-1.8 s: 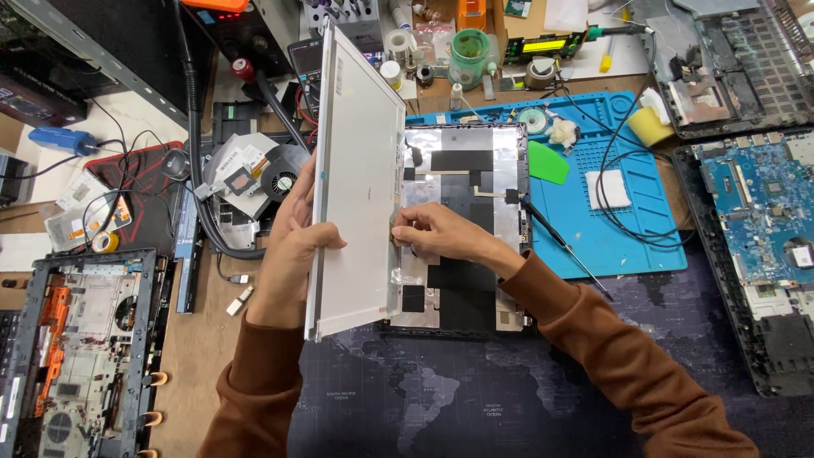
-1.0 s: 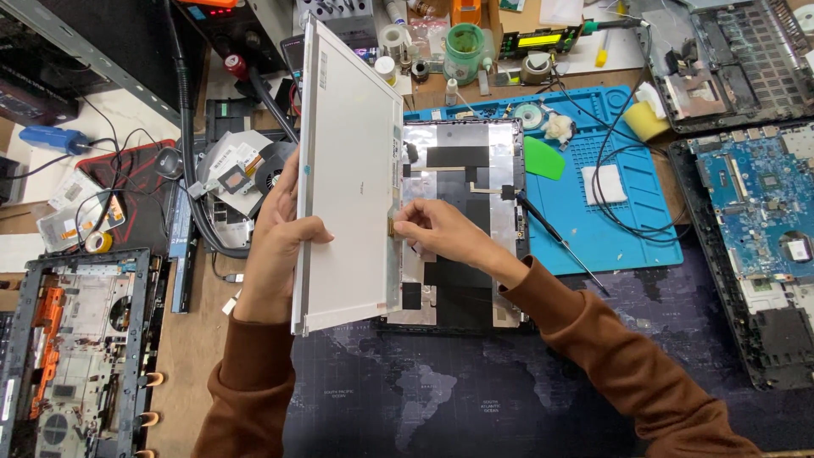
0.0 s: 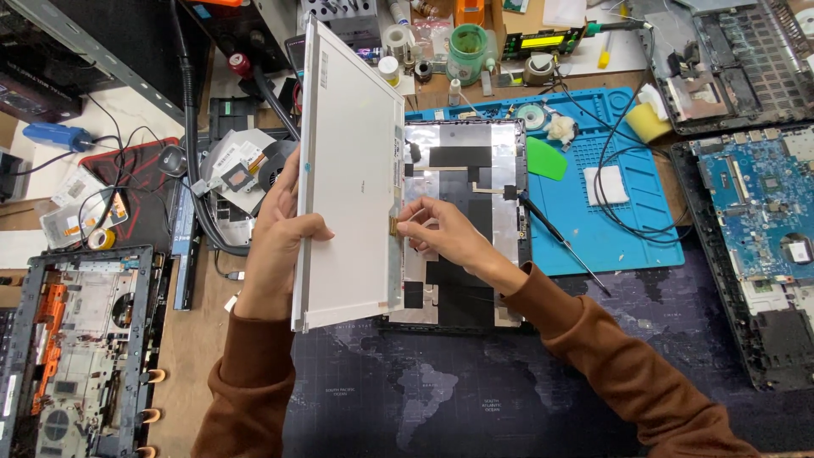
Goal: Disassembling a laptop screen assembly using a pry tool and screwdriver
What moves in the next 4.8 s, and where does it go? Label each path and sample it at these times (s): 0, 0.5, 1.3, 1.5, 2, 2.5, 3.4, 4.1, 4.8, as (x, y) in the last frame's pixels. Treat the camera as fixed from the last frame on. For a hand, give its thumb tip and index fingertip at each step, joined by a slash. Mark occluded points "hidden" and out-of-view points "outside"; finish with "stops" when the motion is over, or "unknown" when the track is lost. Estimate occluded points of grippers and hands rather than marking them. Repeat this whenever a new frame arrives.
white-backed LCD panel: (352, 184) (352, 183) (334, 183) stops
left hand: (323, 237)/(304, 147) (320, 242)/(302, 148) (300, 235)/(276, 151) stops
right hand: (398, 228)/(401, 218) (398, 232)/(399, 216) (391, 230)/(394, 225) (390, 232)/(393, 227) (381, 217)/(384, 224) (384, 227)/(388, 223) stops

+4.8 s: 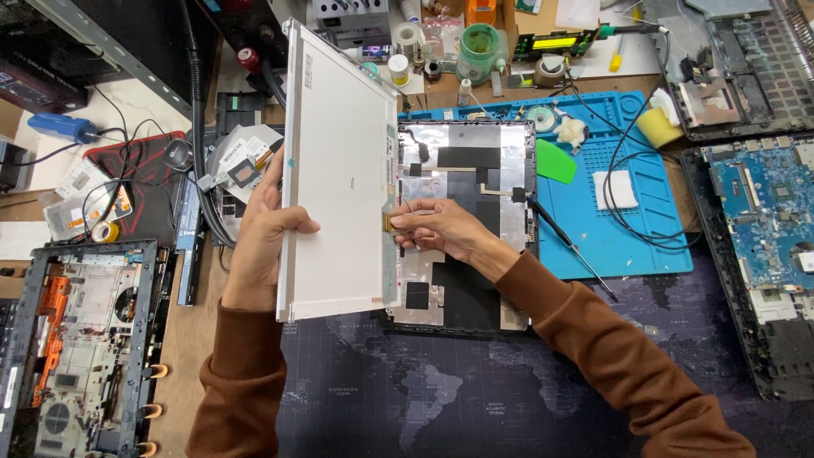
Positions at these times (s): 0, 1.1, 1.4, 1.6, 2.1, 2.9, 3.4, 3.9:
left hand: (306, 232)/(283, 147) (312, 236)/(288, 151) (312, 238)/(288, 156) (314, 239)/(291, 155) (318, 234)/(293, 150) (317, 236)/(296, 152) (321, 235)/(303, 143) (317, 242)/(290, 149)

